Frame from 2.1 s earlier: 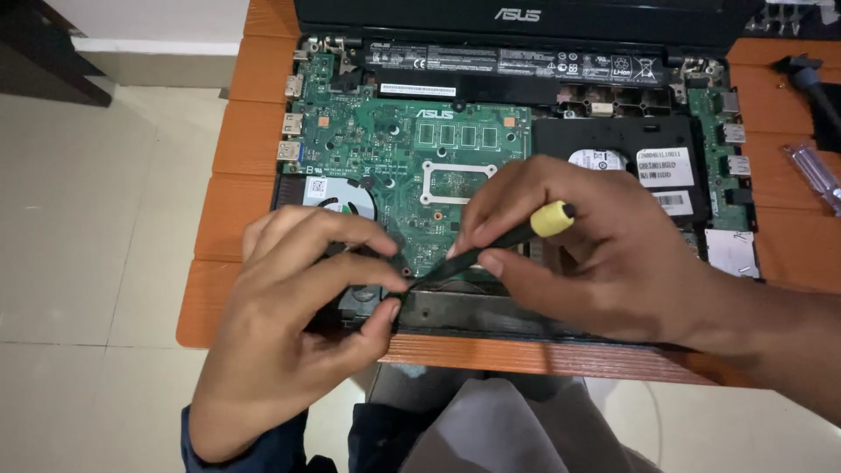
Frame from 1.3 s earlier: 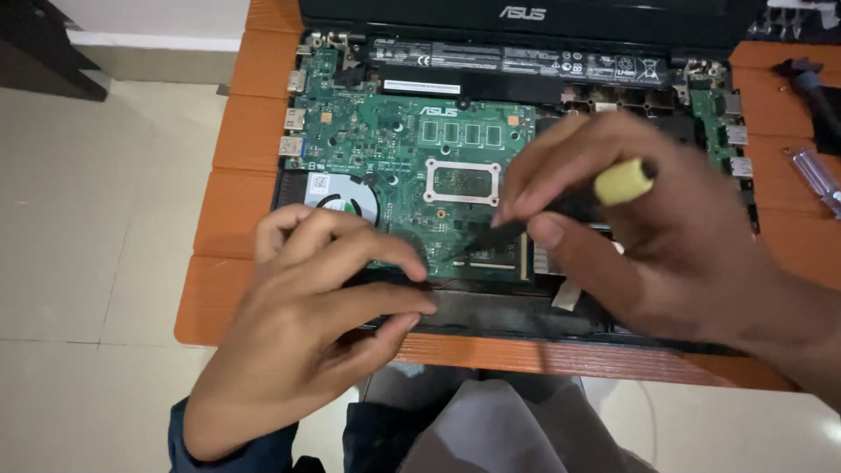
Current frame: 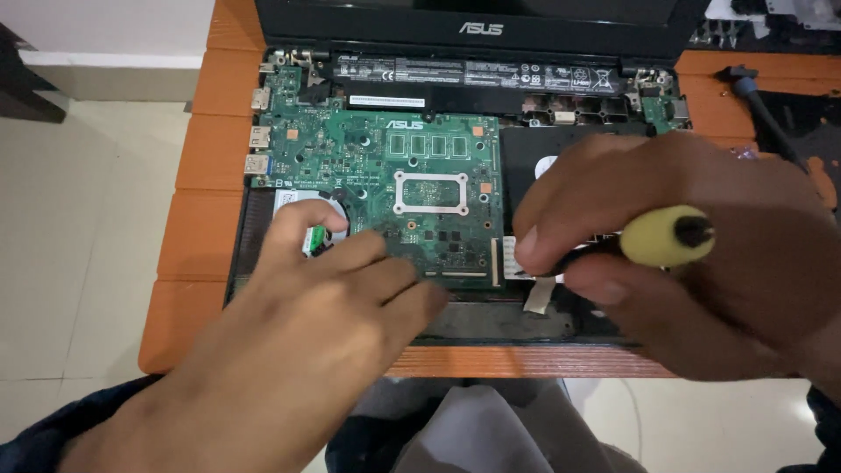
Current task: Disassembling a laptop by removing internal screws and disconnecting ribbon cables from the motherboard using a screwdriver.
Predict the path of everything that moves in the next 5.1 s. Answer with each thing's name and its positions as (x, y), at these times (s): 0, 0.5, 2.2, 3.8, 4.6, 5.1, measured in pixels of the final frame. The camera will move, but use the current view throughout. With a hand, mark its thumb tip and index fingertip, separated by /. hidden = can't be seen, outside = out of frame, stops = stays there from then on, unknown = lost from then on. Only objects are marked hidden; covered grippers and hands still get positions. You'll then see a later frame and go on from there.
black screwdriver with yellow cap: (615, 248) (514, 275) hidden (750, 35) (682, 88) (688, 84)
left hand: (349, 309)/(418, 317) (452, 258)/(483, 191) (533, 279)/(544, 265) (565, 283)/(569, 223) (547, 240)/(562, 125) (541, 239)/(570, 132)
right hand: (590, 273)/(535, 239) (504, 241)/(500, 240) outside outside/(767, 2) (698, 63)/(645, 97) (701, 61)/(645, 96)

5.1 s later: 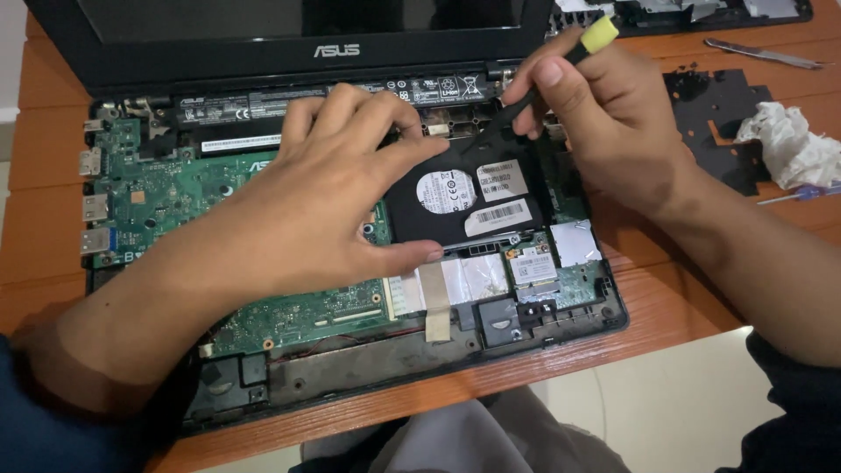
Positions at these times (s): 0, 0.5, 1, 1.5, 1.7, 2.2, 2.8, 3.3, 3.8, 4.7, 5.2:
black screwdriver with yellow cap: (539, 87) (533, 91) (530, 80) (523, 87) (515, 102) (527, 91) (522, 105) (530, 98) (525, 109) (546, 92) (520, 123)
left hand: (436, 260)/(444, 146) (437, 263)/(443, 140) (439, 234)/(442, 139) (440, 239)/(444, 137) (439, 237)/(441, 139) (439, 237)/(441, 138) (439, 235)/(443, 141) (439, 237)/(441, 140) (440, 239)/(450, 162) (443, 237)/(418, 150) (442, 239)/(418, 148)
right hand: (542, 65)/(507, 101) (501, 105)/(477, 116) (497, 97)/(475, 108) (488, 108)/(464, 111) (480, 127)/(458, 128) (490, 106)/(467, 116) (488, 137)/(467, 133) (494, 126)/(472, 128) (480, 150)/(489, 147) (499, 115)/(469, 120) (479, 145)/(460, 151)

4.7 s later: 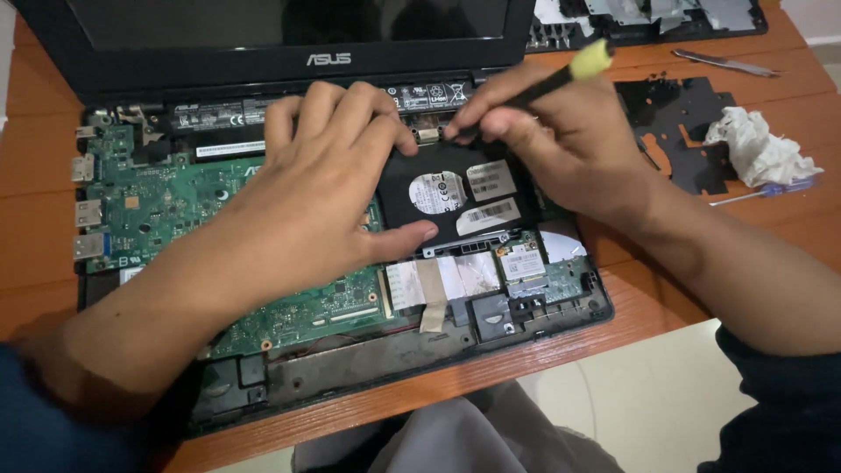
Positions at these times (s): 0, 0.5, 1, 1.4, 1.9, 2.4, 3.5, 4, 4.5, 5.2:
black screwdriver with yellow cap: (528, 96) (505, 126) (497, 111) (491, 123) (492, 153) (492, 139) (496, 110) (486, 156) (486, 147) (495, 125)
right hand: (486, 117)/(457, 124) (467, 146)/(449, 153) (453, 140)/(441, 149) (448, 151)/(446, 155) (455, 166)/(440, 157) (454, 158)/(438, 151) (448, 131)/(439, 143) (433, 174)/(430, 159) (437, 167)/(431, 153) (450, 147)/(439, 147)

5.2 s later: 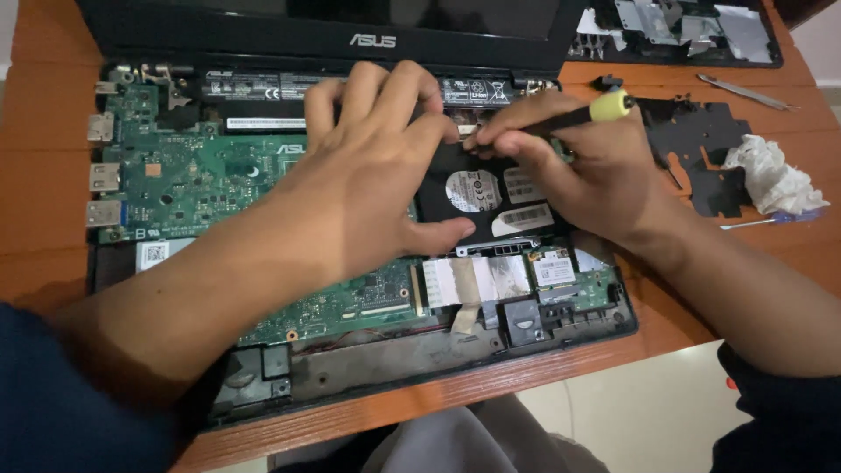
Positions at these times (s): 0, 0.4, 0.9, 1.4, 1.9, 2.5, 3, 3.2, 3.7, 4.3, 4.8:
black screwdriver with yellow cap: (549, 125) (619, 75) (605, 80) (604, 90) (649, 50) (645, 64) (637, 63) (656, 47) (644, 36) (618, 35) (610, 38)
left hand: (466, 233)/(439, 145) (470, 239)/(458, 146) (477, 254)/(472, 150) (475, 247)/(488, 195) (490, 231)/(490, 189) (546, 203)/(530, 136) (547, 203)/(511, 122) (557, 158)/(546, 91) (536, 226)/(499, 98) (514, 234)/(506, 138) (515, 236)/(508, 143)
right hand: (501, 142)/(484, 142) (567, 89)/(547, 106) (563, 95)/(540, 112) (565, 115)/(554, 134) (620, 56)/(600, 81) (620, 58)/(609, 89) (611, 61)/(599, 88) (624, 51)/(597, 78) (598, 44)/(595, 33) (584, 48)/outside (576, 56)/outside

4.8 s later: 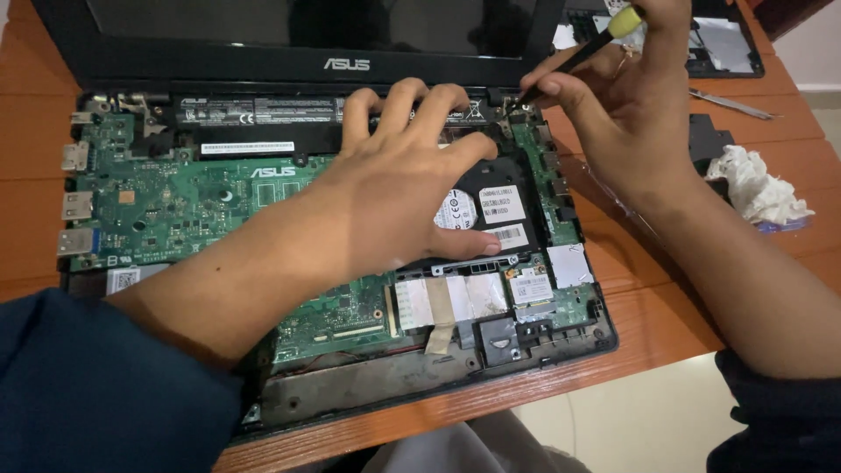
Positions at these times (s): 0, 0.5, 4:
left hand: (493, 253)/(484, 160) (495, 253)/(485, 159) (578, 33)/(555, 37)
right hand: (546, 75)/outside (538, 78)/outside (518, 107)/(532, 85)

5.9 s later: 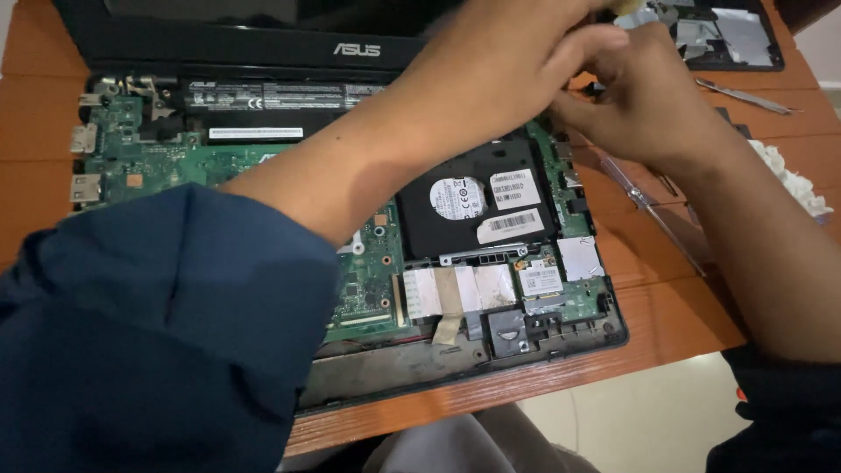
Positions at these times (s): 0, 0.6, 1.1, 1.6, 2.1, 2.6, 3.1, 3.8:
black screwdriver with yellow cap: (591, 55) (605, 48) (610, 45) (587, 36) (570, 50) (581, 40) (584, 42) (571, 50)
left hand: (609, 32)/(596, 39) (636, 51)/(610, 30) (592, 21)/(567, 36) (495, 68)/(534, 57) (474, 75)/(529, 69) (472, 78)/(528, 70) (494, 83)/(530, 68) (498, 101)/(531, 78)
right hand: (556, 84)/(574, 100) (585, 52)/(607, 45) (563, 71)/(577, 35) (559, 46)/outside (575, 27)/outside (589, 18)/outside (590, 18)/outside (580, 23)/outside

